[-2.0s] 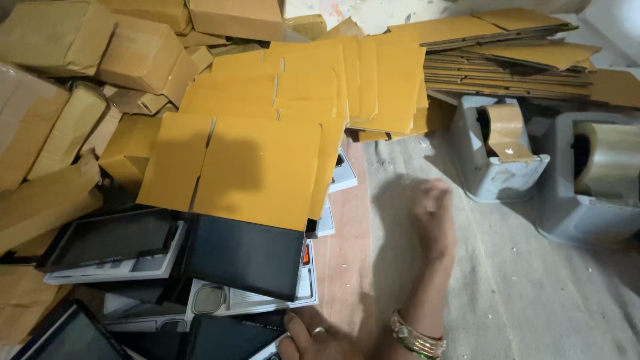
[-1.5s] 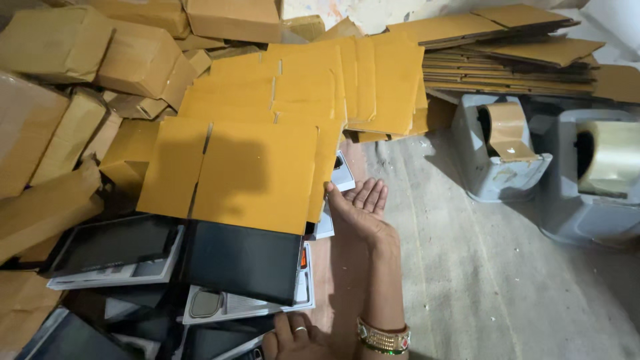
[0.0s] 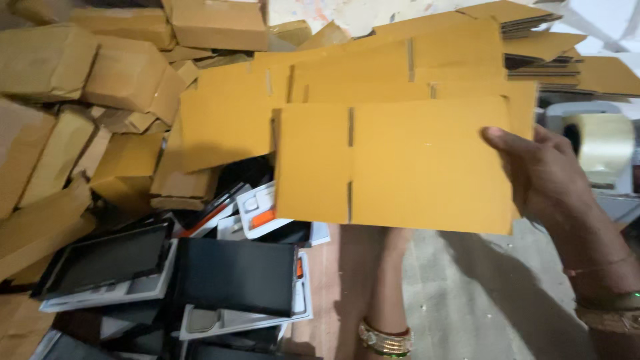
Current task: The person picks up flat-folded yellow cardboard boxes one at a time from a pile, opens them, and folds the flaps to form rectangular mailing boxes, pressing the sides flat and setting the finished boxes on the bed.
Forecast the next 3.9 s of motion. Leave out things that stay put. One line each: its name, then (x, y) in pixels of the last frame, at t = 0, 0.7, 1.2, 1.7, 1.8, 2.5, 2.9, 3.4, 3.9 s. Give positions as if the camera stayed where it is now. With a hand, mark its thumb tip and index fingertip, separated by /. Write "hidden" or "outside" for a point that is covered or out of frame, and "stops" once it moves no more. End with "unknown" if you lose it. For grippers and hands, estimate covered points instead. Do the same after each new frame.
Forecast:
bunch of flat yellow cardboard boxes: (395, 160) (432, 155) (436, 160) (425, 127) (417, 118) outside stops
flat yellow cardboard box: (400, 60) (519, 53) (519, 53) (519, 53) (519, 53) (519, 53) (474, 29) outside outside
small bunch of flat yellow cardboard boxes: (360, 46) (360, 46) (360, 46) (360, 46) (360, 46) (360, 46) (360, 46) (360, 46) (334, 64)
left hand: (378, 183)/(386, 170) (338, 201)/(339, 192) (374, 183)/(386, 158) (394, 169)/(385, 156) (393, 176)/(387, 164) (374, 168)/(364, 163) (384, 167)/(376, 160) (386, 170)/(378, 163) (386, 173)/(381, 161)
right hand: (494, 134)/(487, 124) (508, 170)/(548, 118) (514, 187)/(536, 154) (495, 200)/(564, 81) (508, 190)/(571, 83) (434, 75)/(415, 12) (469, 53)/(451, 27) (342, 127)/(313, 72) (310, 101)/(276, 67)

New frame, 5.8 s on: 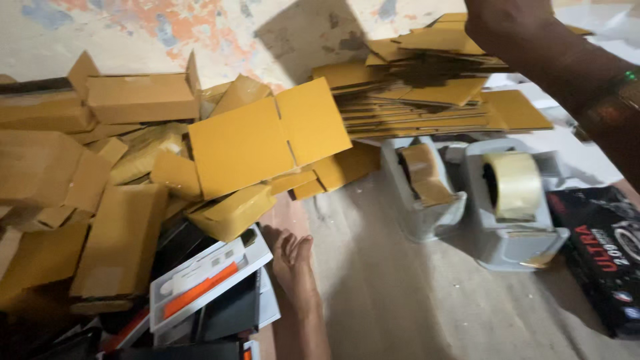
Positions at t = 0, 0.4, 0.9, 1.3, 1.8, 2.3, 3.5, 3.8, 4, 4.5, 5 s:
small bunch of flat yellow cardboard boxes: (440, 42) (474, 30) stops
yellow cardboard mailing box: hidden (397, 202) (352, 234) (348, 235) (353, 237) (352, 243) (344, 237) (350, 237) (382, 241) (432, 273) (445, 272)
black Ultra smartwatch box: (603, 255) (603, 255) (605, 249) outside outside stops
grey dispenser with clear tape: (515, 205) (515, 205) (515, 205) (515, 205) (516, 207) (569, 182) (627, 167) stops
grey dispenser with brown tape: (425, 188) (425, 188) (425, 188) (425, 188) (425, 188) (425, 188) (467, 183) (507, 168) (504, 158) (529, 174) (529, 174)
left hand: (308, 240)/(293, 229) (330, 263)/(344, 227) (316, 256)/(311, 228) (315, 256)/(299, 230) (318, 251)/(312, 234) (316, 257)/(303, 235) (309, 253)/(301, 235) (314, 253)/(308, 232) (334, 252)/(337, 244) (369, 251)/(383, 254) (395, 251)/(372, 229)
right hand: (476, 13)/(480, 11) (467, 245)/(464, 220) (627, 338)/outside outside (502, 274)/(604, 234) (581, 230)/outside (473, 224)/(515, 191) (503, 204)/(555, 174) (495, 192)/(549, 159) (451, 240)/(447, 218) (479, 299)/(458, 258)

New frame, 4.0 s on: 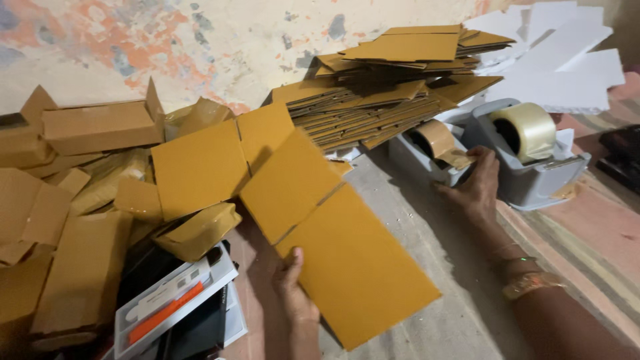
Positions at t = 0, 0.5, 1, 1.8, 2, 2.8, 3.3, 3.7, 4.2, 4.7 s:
yellow cardboard mailing box: (337, 238) (373, 260) (378, 256) (364, 246) (369, 280) (371, 234) (386, 220) (401, 247) (411, 242) (409, 244)
left hand: (297, 252)/(301, 246) (320, 246)/(335, 248) (342, 243)/(326, 228) (332, 257)/(303, 224) (327, 261)/(288, 224) (356, 282)/(288, 228) (356, 269)/(307, 223) (286, 248)/(285, 230) (337, 259)/(298, 233) (310, 260)/(330, 217)
right hand: (434, 185)/(473, 153) (390, 229)/(394, 212) (408, 275)/(398, 245) (424, 296)/(414, 257) (428, 277)/(421, 240) (453, 265)/(444, 221) (467, 254)/(464, 237) (515, 218)/(510, 222) (468, 176)/(449, 178) (460, 181)/(437, 158)

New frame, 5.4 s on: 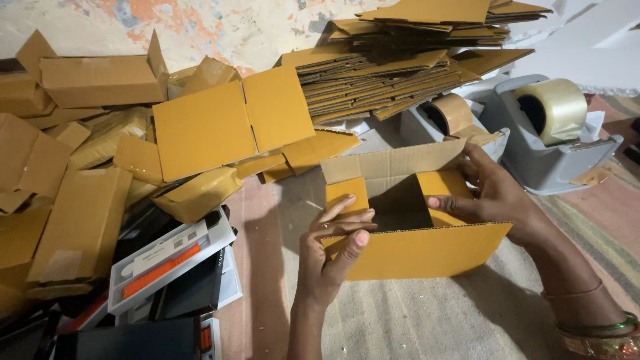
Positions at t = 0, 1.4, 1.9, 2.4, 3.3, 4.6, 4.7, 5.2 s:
yellow cardboard mailing box: (410, 215) (407, 227) stops
left hand: (368, 236)/(373, 228) (360, 215)/(319, 191) (350, 215)/(339, 202) (343, 215)/(338, 204) (338, 217)/(336, 204) (425, 245)/(409, 209) (426, 247)/(406, 207) (431, 249)/(412, 210)
right hand: (432, 200)/(442, 144) (474, 188)/(453, 176) (460, 219)/(452, 193) (459, 210)/(451, 200) (459, 209)/(451, 198) (437, 238)/(444, 200) (435, 238)/(446, 203) (435, 234)/(452, 214)

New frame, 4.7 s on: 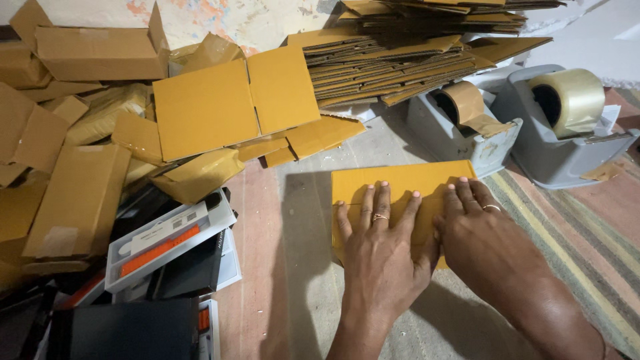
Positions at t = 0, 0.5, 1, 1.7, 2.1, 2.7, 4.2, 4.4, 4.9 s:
left hand: (434, 233)/(414, 192) (438, 234)/(420, 195) (408, 214)/(384, 196) (427, 246)/(406, 202) (443, 263)/(406, 194) (459, 271)/(416, 192) (343, 201)/(335, 188) (353, 206)/(352, 200) (386, 210)/(360, 181)
right hand: (442, 225)/(455, 190) (442, 221)/(460, 201) (473, 197)/(479, 184) (455, 219)/(450, 194) (448, 208)/(444, 191) (444, 214)/(445, 194) (440, 221)/(419, 178) (394, 238)/(378, 192) (420, 206)/(429, 164)

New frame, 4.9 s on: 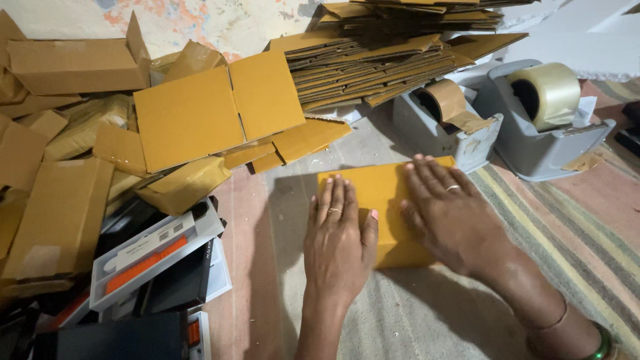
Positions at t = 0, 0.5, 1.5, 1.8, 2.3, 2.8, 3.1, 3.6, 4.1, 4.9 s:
yellow cardboard mailing box: (397, 212) (399, 213) (399, 213) (400, 213) (393, 184) (401, 224) (401, 224) (395, 227) (395, 228) (397, 234)
left hand: (372, 210)/(345, 183) (338, 203)/(327, 182) (324, 203)/(340, 202) (327, 202)/(338, 201) (366, 251)/(351, 214) (386, 311)/(368, 246) (389, 285)/(382, 266) (357, 258)/(331, 234) (360, 259)/(317, 219) (358, 257)/(342, 252)
right hand: (406, 204)/(412, 162) (444, 188)/(449, 154) (441, 186)/(450, 141) (447, 185)/(466, 140) (505, 152)/(452, 131) (475, 159)/(448, 197) (460, 221)/(437, 195) (447, 196)/(435, 174) (440, 210)/(429, 130) (439, 204)/(428, 181)

